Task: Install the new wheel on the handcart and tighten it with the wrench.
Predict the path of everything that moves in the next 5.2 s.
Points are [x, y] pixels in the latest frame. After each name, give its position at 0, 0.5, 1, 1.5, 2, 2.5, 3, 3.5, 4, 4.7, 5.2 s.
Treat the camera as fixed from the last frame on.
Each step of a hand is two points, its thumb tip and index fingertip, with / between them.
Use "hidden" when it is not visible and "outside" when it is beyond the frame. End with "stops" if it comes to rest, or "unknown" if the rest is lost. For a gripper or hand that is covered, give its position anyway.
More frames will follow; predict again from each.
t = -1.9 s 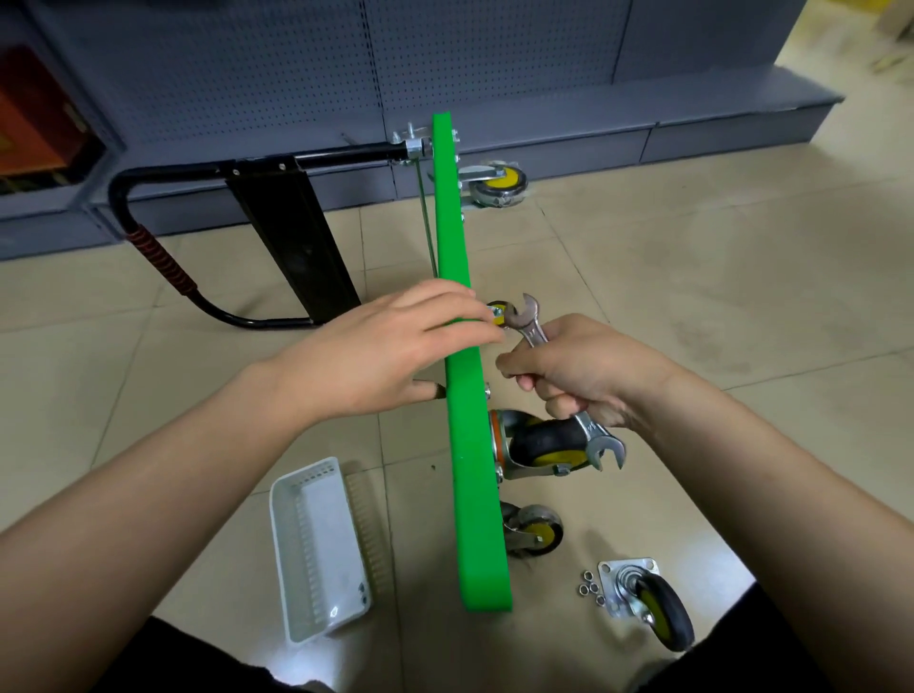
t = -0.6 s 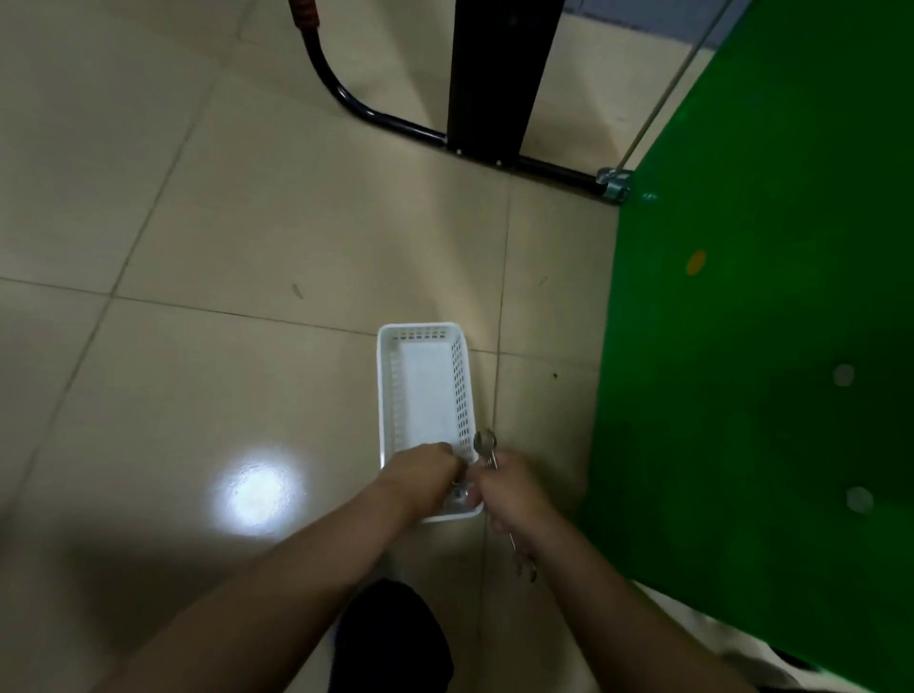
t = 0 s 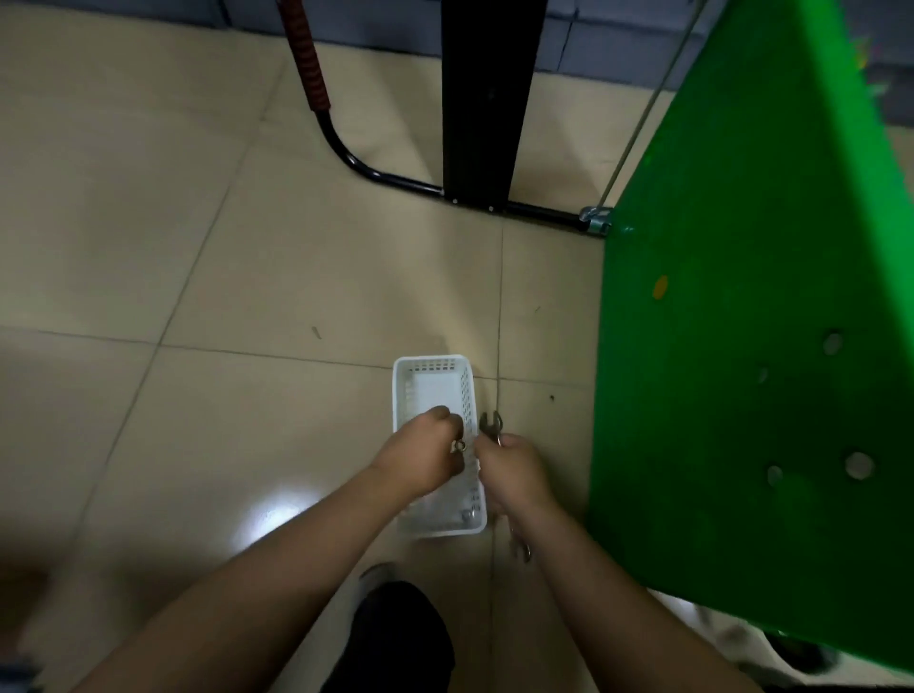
silver open-end wrench: [507, 486] [639, 343] outside outside [884, 557] [894, 557] [884, 551] [885, 550] [895, 551] [877, 555] [886, 558]
small silver nut: [457, 446] [603, 239] outside outside [803, 480] [814, 480] [806, 475] [809, 476] hidden hidden hidden
left hand: [457, 452]/[454, 439] [588, 263]/[595, 241] outside outside/[817, 289] outside/[824, 430] outside/[827, 435] outside/[808, 430] outside/[802, 428] outside/[811, 427] outside/[814, 426] outside/[824, 433]
right hand: [473, 442]/[460, 457] [613, 258]/[606, 265] outside outside [810, 482]/[800, 475] [819, 482]/[808, 471] [810, 480]/[797, 470] [810, 472]/[806, 478] [829, 463]/[817, 486] [823, 469]/[793, 493] [830, 470]/[806, 489]

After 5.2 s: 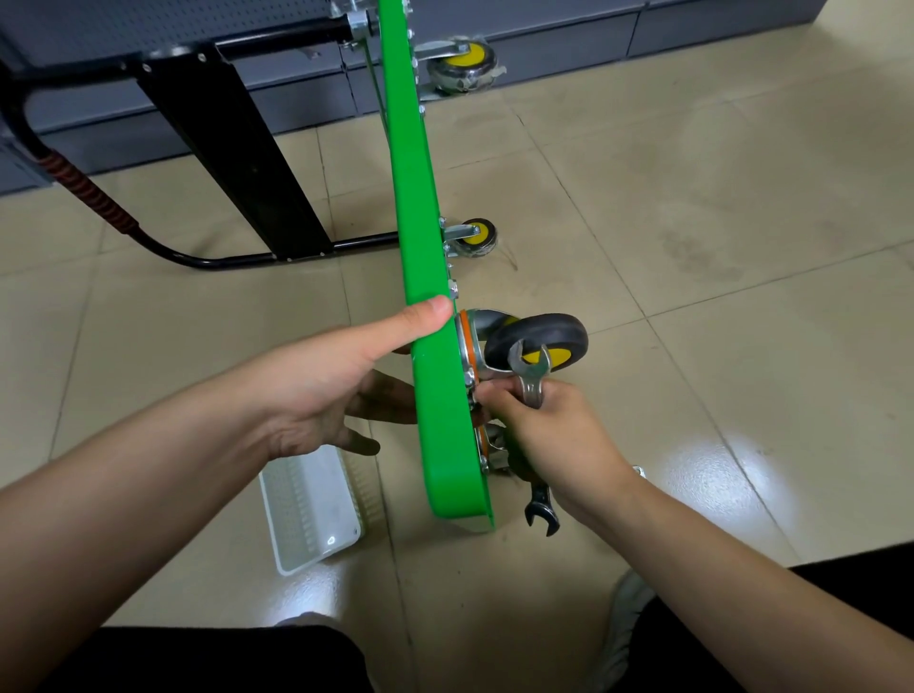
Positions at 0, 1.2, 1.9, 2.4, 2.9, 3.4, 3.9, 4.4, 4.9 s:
right hand: [483, 385]/[465, 407] [494, 415]/[473, 424] [479, 388]/[466, 397] [474, 400]/[462, 390] [474, 400]/[462, 386] [474, 399]/[462, 388] [476, 396]/[462, 389] [474, 394]/[460, 394] [474, 392]/[461, 399]

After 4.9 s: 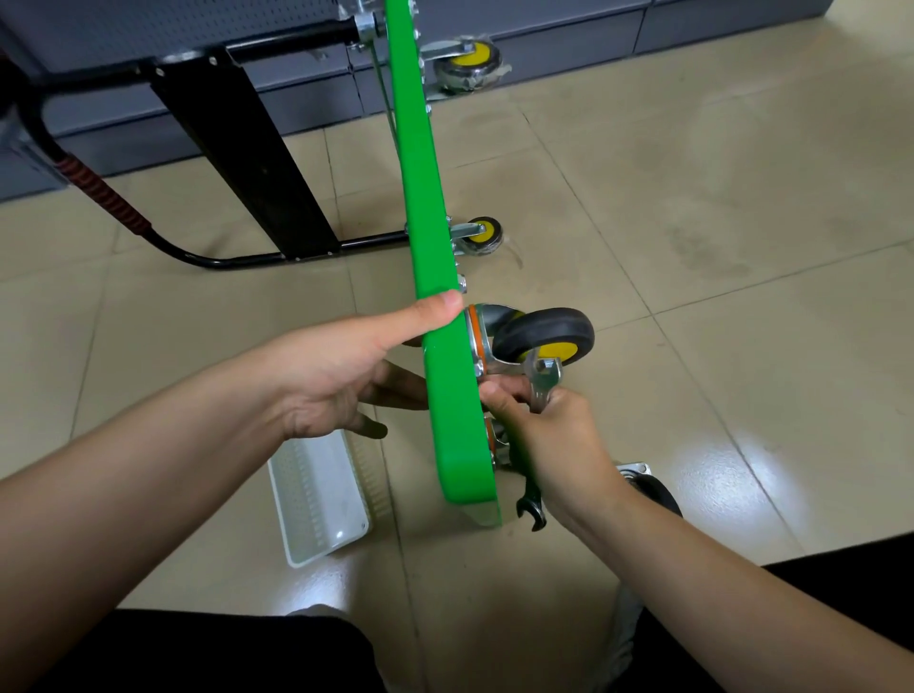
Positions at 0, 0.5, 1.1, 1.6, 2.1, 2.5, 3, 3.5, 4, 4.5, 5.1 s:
silver open-end wrench: [536, 440] [531, 438] [537, 435] [562, 413] [325, 301] [311, 464] [388, 510] [398, 520] [377, 505] [259, 402] [510, 279]
small silver nut: [364, 524] [364, 524] [364, 524] [364, 524] [364, 524] [364, 524] [364, 524] [348, 505] [331, 485] [204, 341] [411, 213]
left hand: [465, 303]/[456, 347] [460, 304]/[458, 346] [467, 303]/[453, 347] [467, 303]/[446, 341] [264, 318]/[281, 330] [252, 437]/[264, 449] [355, 520]/[360, 513] [361, 518]/[363, 513] [333, 489]/[333, 482] [227, 352]/[218, 342] [413, 234]/[421, 210]
right hand: [479, 386]/[467, 393] [474, 377]/[474, 405] [478, 392]/[472, 407] [495, 359]/[499, 398] [233, 252]/[235, 288] [268, 427]/[256, 447] [359, 487]/[349, 504] [359, 491]/[359, 510] [338, 469]/[337, 485] [216, 325]/[203, 354] [428, 216]/[436, 224]

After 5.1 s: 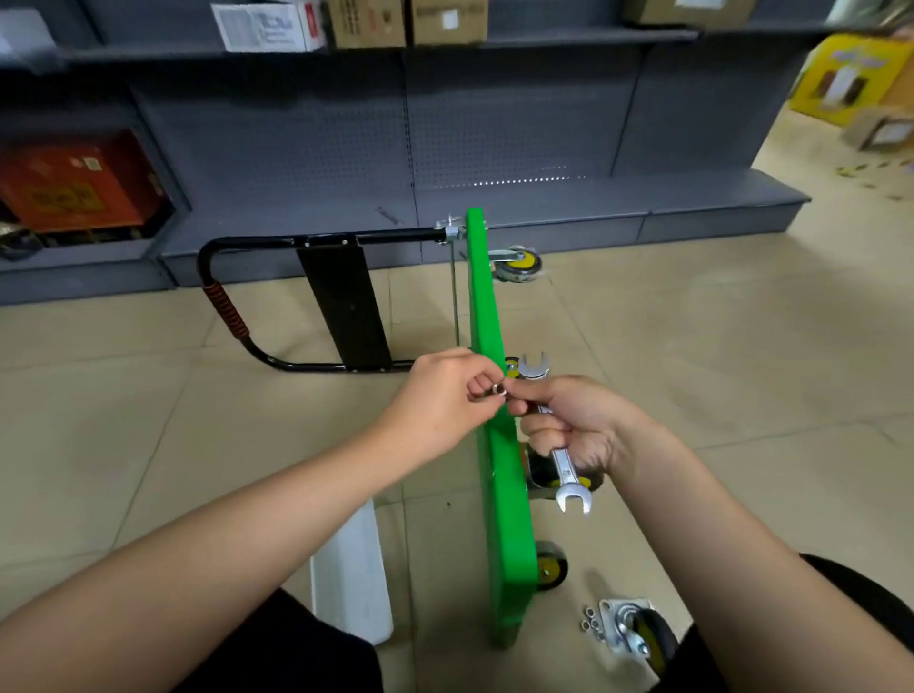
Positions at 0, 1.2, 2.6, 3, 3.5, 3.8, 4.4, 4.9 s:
silver open-end wrench: [553, 434] [571, 440] [568, 452] stops
left hand: [493, 398]/[500, 384] [494, 386]/[488, 428] [493, 383]/[485, 424] [495, 380]/[484, 423] [494, 381]/[486, 424] [495, 380]/[490, 424] stops
right hand: [503, 388]/[511, 396] [511, 444]/[512, 440] [511, 448]/[516, 453] [508, 448]/[521, 458] [507, 444]/[521, 454] [510, 445]/[524, 453] stops

